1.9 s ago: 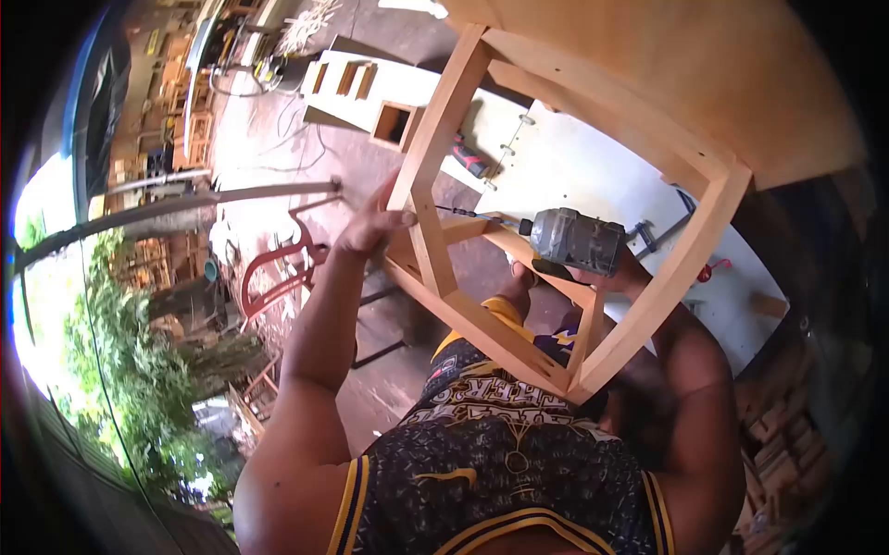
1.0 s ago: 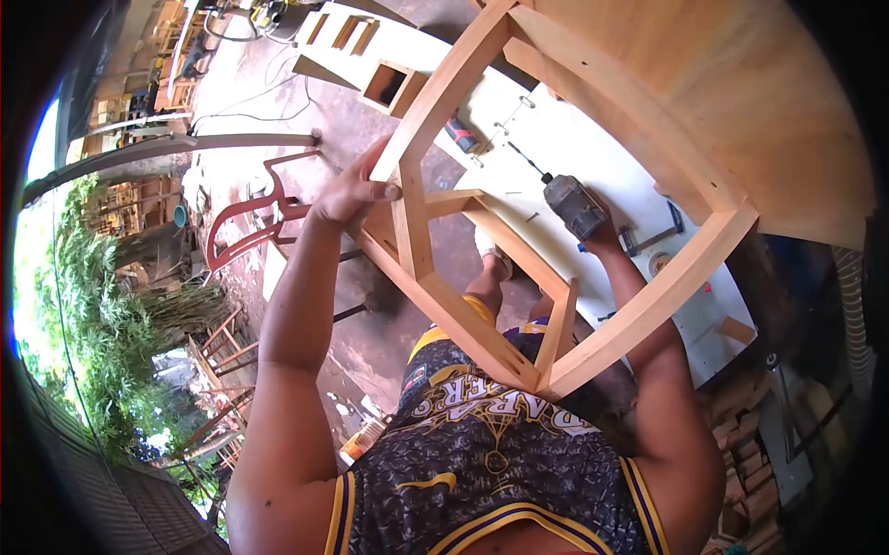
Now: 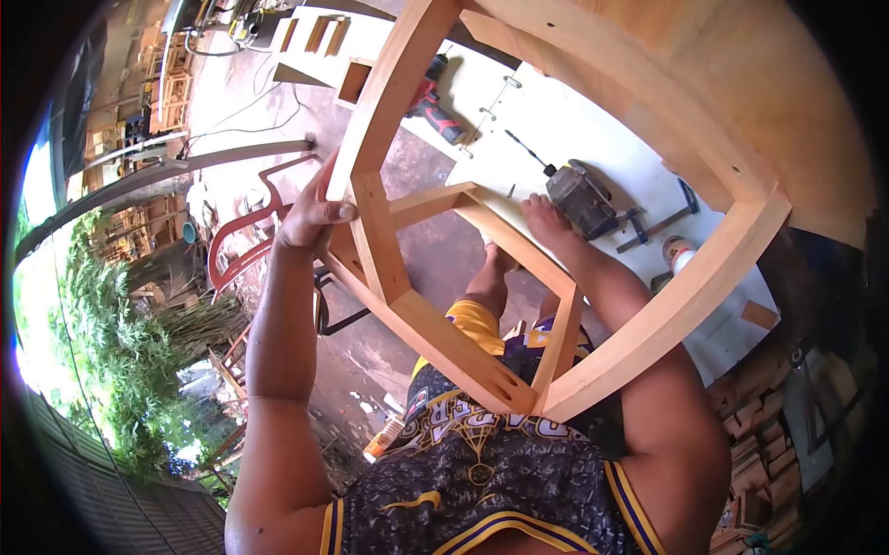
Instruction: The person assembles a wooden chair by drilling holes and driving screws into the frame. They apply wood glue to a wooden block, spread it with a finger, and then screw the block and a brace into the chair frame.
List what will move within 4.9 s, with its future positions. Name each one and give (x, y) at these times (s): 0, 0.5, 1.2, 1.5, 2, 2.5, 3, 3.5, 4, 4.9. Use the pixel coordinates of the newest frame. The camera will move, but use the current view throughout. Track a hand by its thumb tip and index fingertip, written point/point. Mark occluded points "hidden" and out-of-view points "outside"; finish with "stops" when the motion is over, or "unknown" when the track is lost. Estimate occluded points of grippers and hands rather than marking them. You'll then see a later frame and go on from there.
small dark screw: hidden (488, 122) (507, 134) (507, 134) (508, 135) (483, 123) (483, 123) (483, 123) (483, 123) (493, 137)
left hand: (351, 214)/(366, 149) (349, 215)/(366, 146) (348, 215)/(365, 143) (349, 215)/(366, 143) (350, 214)/(365, 140) (347, 216)/(366, 140) (341, 193)/(360, 136) (340, 189)/(364, 143) (368, 209)/(372, 149) (362, 207)/(374, 157)
right hand: (529, 218)/(526, 216) (495, 134)/(496, 130) (497, 124)/(501, 131) (498, 123)/(505, 135) (501, 126)/(506, 141) (424, 194)/(428, 194) (383, 233)/(377, 231) (381, 232)/(374, 233) (396, 230)/(394, 227) (564, 211)/(559, 183)

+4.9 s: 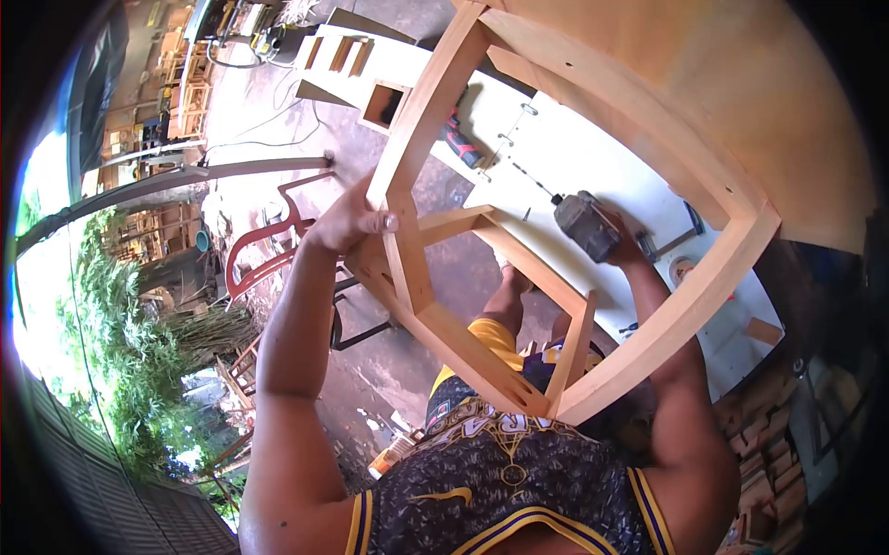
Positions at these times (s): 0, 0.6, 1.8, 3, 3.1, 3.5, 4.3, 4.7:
grey cordless impact driver: (586, 226) (568, 261) (562, 240) (542, 208) (539, 220) (532, 232) (524, 226) (517, 227)
small dark screw: (513, 162) (413, 214) (410, 219) (407, 221) (408, 220) (406, 220) (400, 224) (400, 225)
right hand: (578, 233)/(573, 207) (549, 268)/(535, 240) (562, 271)/(546, 238) (559, 274)/(537, 231) (557, 275)/(536, 233) (547, 269)/(528, 224) (543, 265)/(523, 223) (540, 257)/(530, 231)

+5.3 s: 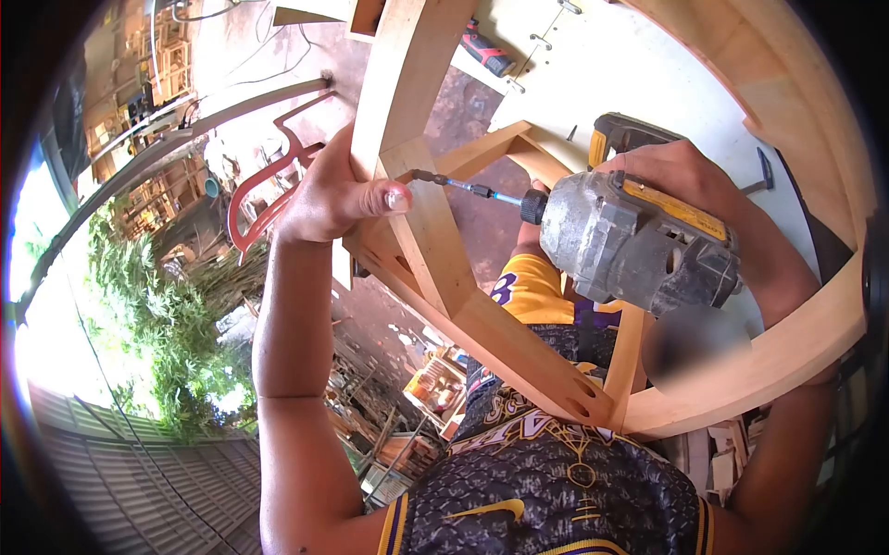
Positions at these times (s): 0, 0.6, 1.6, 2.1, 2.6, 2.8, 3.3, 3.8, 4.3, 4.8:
grey cordless impact driver: (635, 243) (634, 234) (634, 238) (673, 151) (650, 127) stops
left hand: (404, 203)/(406, 101) (402, 204)/(402, 107) (404, 202)/(405, 103) (402, 214)/(414, 112) (391, 284)/(419, 238) (430, 299)/(464, 246) (433, 298)/(456, 256) (376, 20)/(385, 20) (396, 4)/(399, 8) (315, 23)/(324, 22)
right hand: (621, 223)/(603, 183) (615, 214)/(595, 177) (625, 226)/(598, 169) (649, 150)/(638, 113) (625, 135)/(628, 98) (642, 147)/(648, 97) (737, 245)/(741, 213) (767, 411)/(760, 389) (678, 458)/(678, 447) (705, 262)/(717, 237)

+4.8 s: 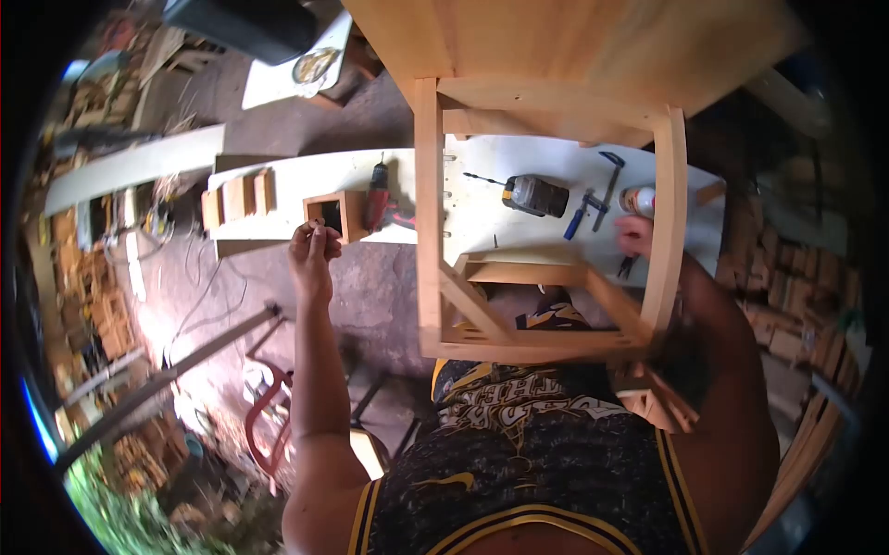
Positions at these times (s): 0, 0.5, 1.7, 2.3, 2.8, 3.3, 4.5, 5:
grey cordless impact driver: (536, 196) (536, 193) (607, 188) (575, 194) (573, 199) (572, 208) hidden hidden
small dark screw: (318, 223) hidden (511, 257) (519, 302) (518, 307) (508, 322) hidden hidden
left hand: (321, 227)/(325, 226) (509, 273)/(501, 261) (503, 267)/(500, 271) (510, 311)/(503, 305) (508, 313)/(502, 308) (493, 346)/(489, 329) (510, 353)/(498, 332) (507, 351)/(499, 333)
right hand: (620, 239)/(615, 221) (534, 210)/(528, 194) (593, 223)/(576, 205) (578, 217)/(559, 213) (577, 224)/(556, 218) (584, 236)/(552, 222) unknown

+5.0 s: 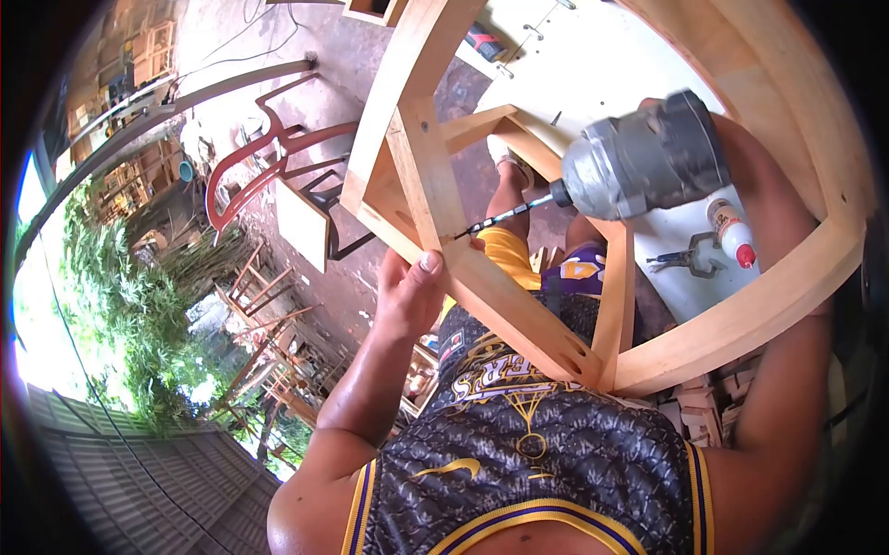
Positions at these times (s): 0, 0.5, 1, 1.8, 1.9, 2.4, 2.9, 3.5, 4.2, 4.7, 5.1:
grey cordless impact driver: hidden hidden hidden hidden hidden hidden (606, 170) (609, 188) (594, 205) stops
left hand: (430, 258)/(452, 222) (438, 258)/(460, 224) (437, 256)/(457, 222) (435, 252)/(457, 219) (434, 253)/(457, 219) (434, 252)/(459, 218) (433, 248)/(459, 217) (407, 113)/(422, 84) (394, 93)/(421, 86) (398, 89)/(426, 78) (402, 92)/(428, 78)

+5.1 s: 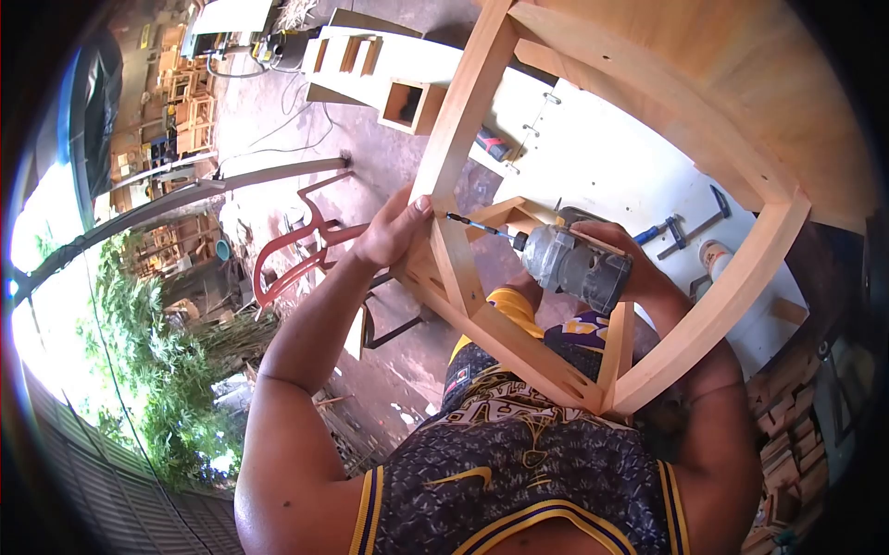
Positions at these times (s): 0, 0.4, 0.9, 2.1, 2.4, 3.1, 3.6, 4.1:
grey cordless impact driver: (575, 266) (629, 178) (665, 260) (731, 367) stops
angled wooden block: (369, 55) (369, 55) (369, 55) (369, 55) (369, 55) (366, 53) (344, 42) (485, 200)
left hand: (430, 198)/(448, 186) (429, 221)/(440, 189) (432, 206)/(443, 186) (414, 188)/(448, 188) (383, 108)/(380, 100) (365, 62)/(359, 60) (317, 67)/(340, 43) (449, 250)/(473, 183)
right hand: (572, 311)/(559, 232) (607, 177)/(612, 153) (647, 277)/(660, 244) (701, 370)/(706, 383) (605, 374)/(616, 379) (398, 217)/(413, 209) (532, 401)/(535, 401) (695, 266)/(697, 265)

